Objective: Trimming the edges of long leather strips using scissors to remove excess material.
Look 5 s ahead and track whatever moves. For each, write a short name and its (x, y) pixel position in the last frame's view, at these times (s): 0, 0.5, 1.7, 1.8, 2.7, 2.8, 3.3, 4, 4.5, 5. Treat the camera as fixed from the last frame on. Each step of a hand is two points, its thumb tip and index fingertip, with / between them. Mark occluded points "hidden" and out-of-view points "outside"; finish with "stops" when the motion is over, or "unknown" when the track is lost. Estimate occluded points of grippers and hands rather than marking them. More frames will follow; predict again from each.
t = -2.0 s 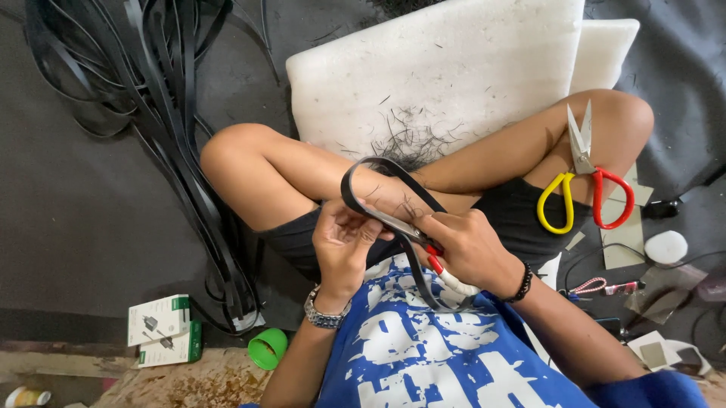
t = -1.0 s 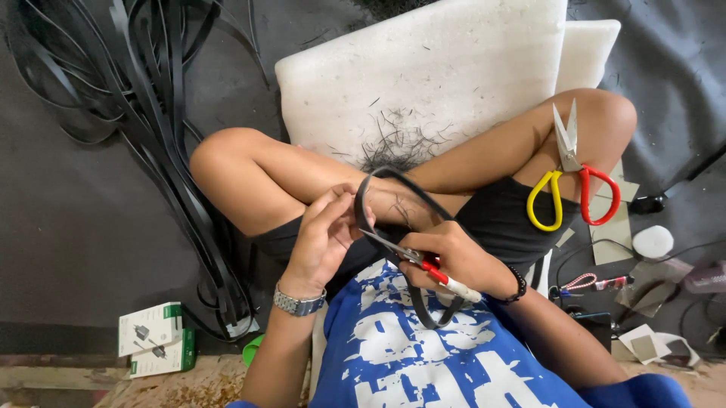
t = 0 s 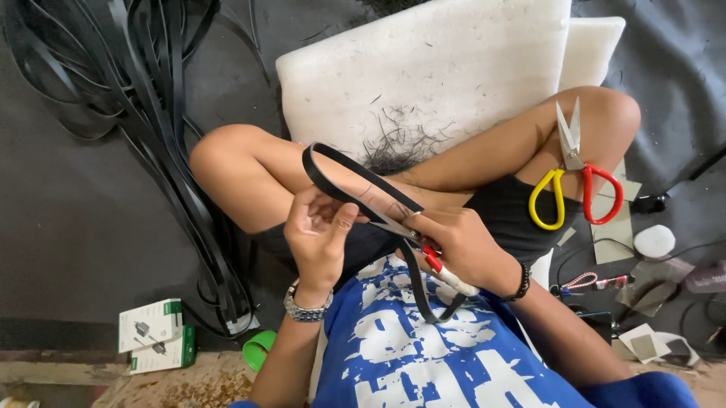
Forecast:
long black leather strip: (372, 215) (376, 223) (377, 231) (379, 234) (390, 232) (390, 232) (391, 232) (383, 223) (381, 227) (387, 234)
scissors with red and white handles: (422, 246) (421, 247) (429, 242) (438, 231) (423, 247) (422, 246) (430, 241) (437, 238) (426, 246) (416, 248)
left hand: (355, 205)/(335, 185) (359, 212)/(341, 195) (337, 205)/(333, 189) (331, 205)/(325, 192) (367, 218)/(353, 202) (372, 221)/(356, 202) (374, 226)/(359, 206) (335, 199)/(331, 184) (332, 196)/(329, 186) (355, 209)/(345, 198)
right hand: (405, 248)/(409, 234) (409, 245)/(410, 235) (399, 248)/(409, 256) (413, 231)/(418, 236) (418, 243)/(417, 238) (416, 242)/(417, 236) (415, 240)/(417, 240) (416, 236)/(425, 244) (404, 250)/(423, 247) (405, 249)/(407, 242)

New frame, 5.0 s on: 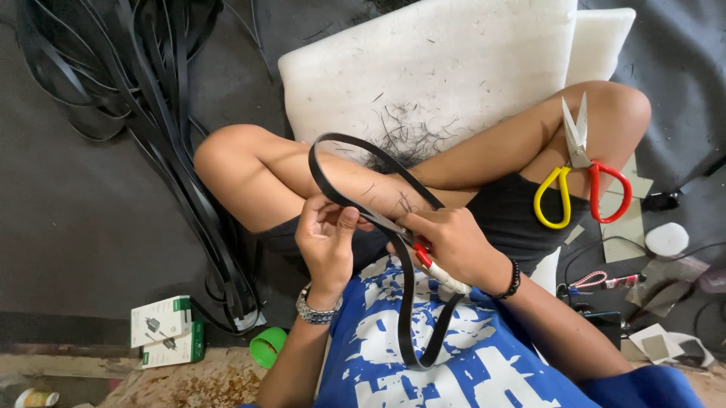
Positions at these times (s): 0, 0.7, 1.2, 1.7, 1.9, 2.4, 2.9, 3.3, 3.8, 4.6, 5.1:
scissors with red and white handles: (415, 245) (416, 244) (435, 226) (439, 220) (436, 231) (423, 244) (419, 244) (420, 243) (420, 246) (431, 232) (419, 246)
left hand: (353, 206)/(344, 196) (367, 215)/(359, 203) (371, 218)/(363, 205) (341, 200)/(338, 185) (338, 200)/(335, 184) (358, 208)/(344, 196) (359, 215)/(346, 198) (373, 221)/(360, 202) (372, 226)/(358, 206) (337, 202)/(321, 184) (360, 213)/(342, 198)
right hand: (404, 246)/(406, 239) (406, 240)/(411, 236) (412, 223)/(420, 236) (419, 205)/(425, 230) (411, 229)/(419, 225) (411, 248)/(415, 240) (420, 245)/(420, 242) (419, 236)/(416, 239) (421, 242)/(420, 244) (410, 240)/(418, 243) (416, 239)/(410, 236)

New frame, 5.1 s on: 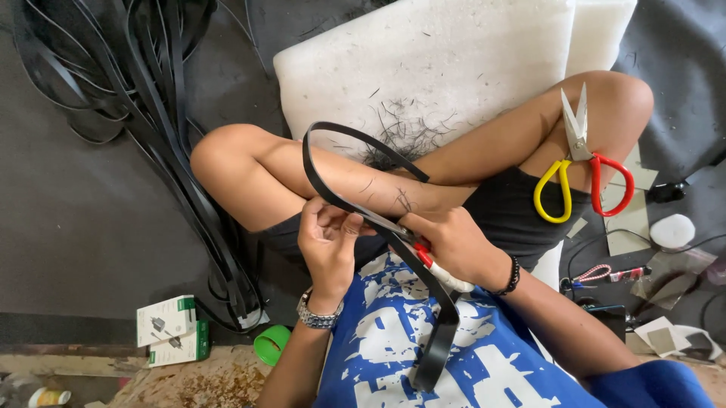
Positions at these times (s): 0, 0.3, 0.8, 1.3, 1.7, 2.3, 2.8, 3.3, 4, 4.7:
scissors with red and white handles: (416, 245) (416, 245) (415, 242) (420, 237) (427, 232) (412, 243) (412, 240) (428, 231) (416, 244) (412, 240)
left hand: (357, 213)/(339, 198) (355, 215)/(337, 197) (368, 222)/(350, 201) (364, 219)/(351, 195) (322, 201)/(303, 178) (352, 213)/(334, 199) (367, 222)/(348, 198) (381, 227)/(358, 199) (357, 212)/(334, 194) (374, 223)/(350, 193)
right hand: (414, 238)/(408, 236) (412, 239)/(415, 239) (407, 237)/(416, 236) (394, 237)/(407, 244) (407, 241)/(419, 246) (397, 240)/(404, 236) (399, 240)/(405, 232) (401, 229)/(411, 238) (400, 247)/(409, 238) (401, 238)/(412, 235)

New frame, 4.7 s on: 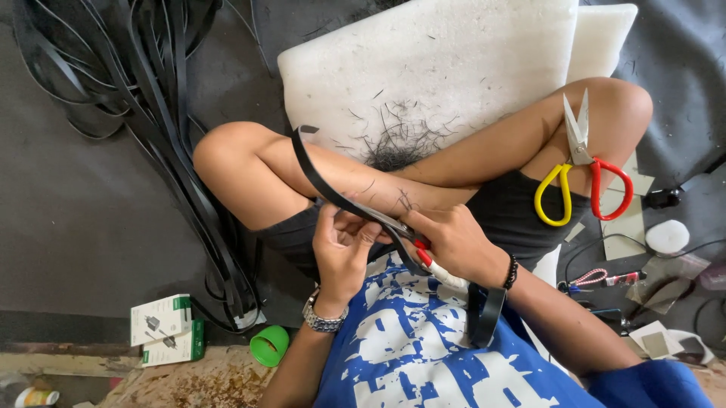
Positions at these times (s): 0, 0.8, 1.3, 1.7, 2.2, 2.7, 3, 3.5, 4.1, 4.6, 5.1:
long black leather strip: (396, 241) (386, 234) (390, 237) (394, 241) (388, 230) (386, 232) (394, 243) (399, 245) (391, 230) (382, 233) (383, 241)
scissors with red and white handles: (414, 240) (434, 232) (415, 241) (414, 238) (422, 242) (427, 242) (416, 240) (415, 238) (422, 241) (417, 256) (418, 239)
left hand: (377, 222)/(354, 192) (337, 205)/(312, 173) (352, 211)/(325, 183) (366, 219)/(341, 190) (372, 223)/(345, 189) (329, 200)/(296, 179) (362, 210)/(336, 193) (377, 221)/(355, 197) (364, 214)/(347, 188) (356, 194)/(368, 189) (334, 194)/(324, 187)
right hand: (403, 238)/(414, 235) (408, 236)/(417, 239) (404, 242)/(405, 228) (402, 236)/(404, 226) (394, 239)/(406, 244) (407, 245)/(420, 235) (401, 239)/(407, 228) (405, 233)/(411, 227) (399, 238)/(405, 241) (397, 254)/(399, 252) (395, 238)/(403, 221)

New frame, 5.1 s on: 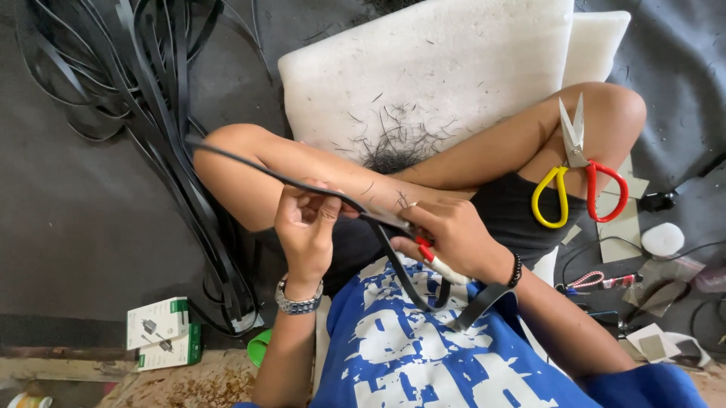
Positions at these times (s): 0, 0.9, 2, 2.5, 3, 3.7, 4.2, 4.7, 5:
long black leather strip: (383, 241) (387, 250) (399, 256) (397, 267) (396, 267) (402, 273) (404, 278) stops
scissors with red and white handles: (417, 239) (415, 234) (420, 226) (413, 245) (419, 225) (414, 236) (413, 234) (429, 225) (416, 231)
left hand: (335, 195)/(325, 187) (358, 207)/(347, 191) (388, 220)/(373, 188) (341, 185)/(344, 175) (342, 197)/(336, 187) (353, 201)/(348, 200) (378, 214)/(370, 213) (384, 219)/(381, 216) (361, 203)/(363, 197)
right hand: (395, 238)/(403, 222) (401, 232)/(404, 220) (398, 224)/(403, 232) (395, 245)/(395, 241) (397, 222)/(402, 211) (404, 231)/(407, 221) (406, 228)/(405, 221) (402, 220)/(402, 226) (395, 231)/(401, 236)

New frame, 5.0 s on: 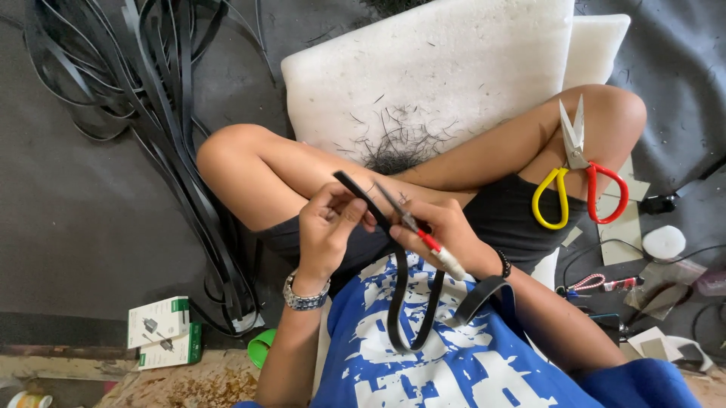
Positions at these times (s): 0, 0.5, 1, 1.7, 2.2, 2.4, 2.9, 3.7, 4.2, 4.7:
long black leather strip: (402, 278) (406, 284) (412, 287) (407, 291) (389, 294) (382, 333) (413, 262) (372, 218) (357, 228) hidden
scissors with red and white handles: (416, 230) (415, 231) (416, 229) (416, 228) (442, 194) (463, 158) (471, 138) stops
left hand: (361, 202)/(363, 196) (364, 200)/(365, 194) (369, 208)/(371, 198) (380, 220)/(382, 215) (359, 205)/(364, 197) (323, 178)/(320, 166) (325, 145)/(340, 129) (73, 134)/(76, 128) (73, 134)/(68, 133) (78, 12)/(86, 40)
right hand: (395, 230)/(401, 235) (404, 230)/(406, 217) (406, 225)/(416, 222) (404, 224)/(414, 221) (439, 201)/(445, 180) (464, 169)/(472, 147) (398, 194)/(379, 190) (520, 258)/(542, 282) (664, 262)/(671, 275) unknown

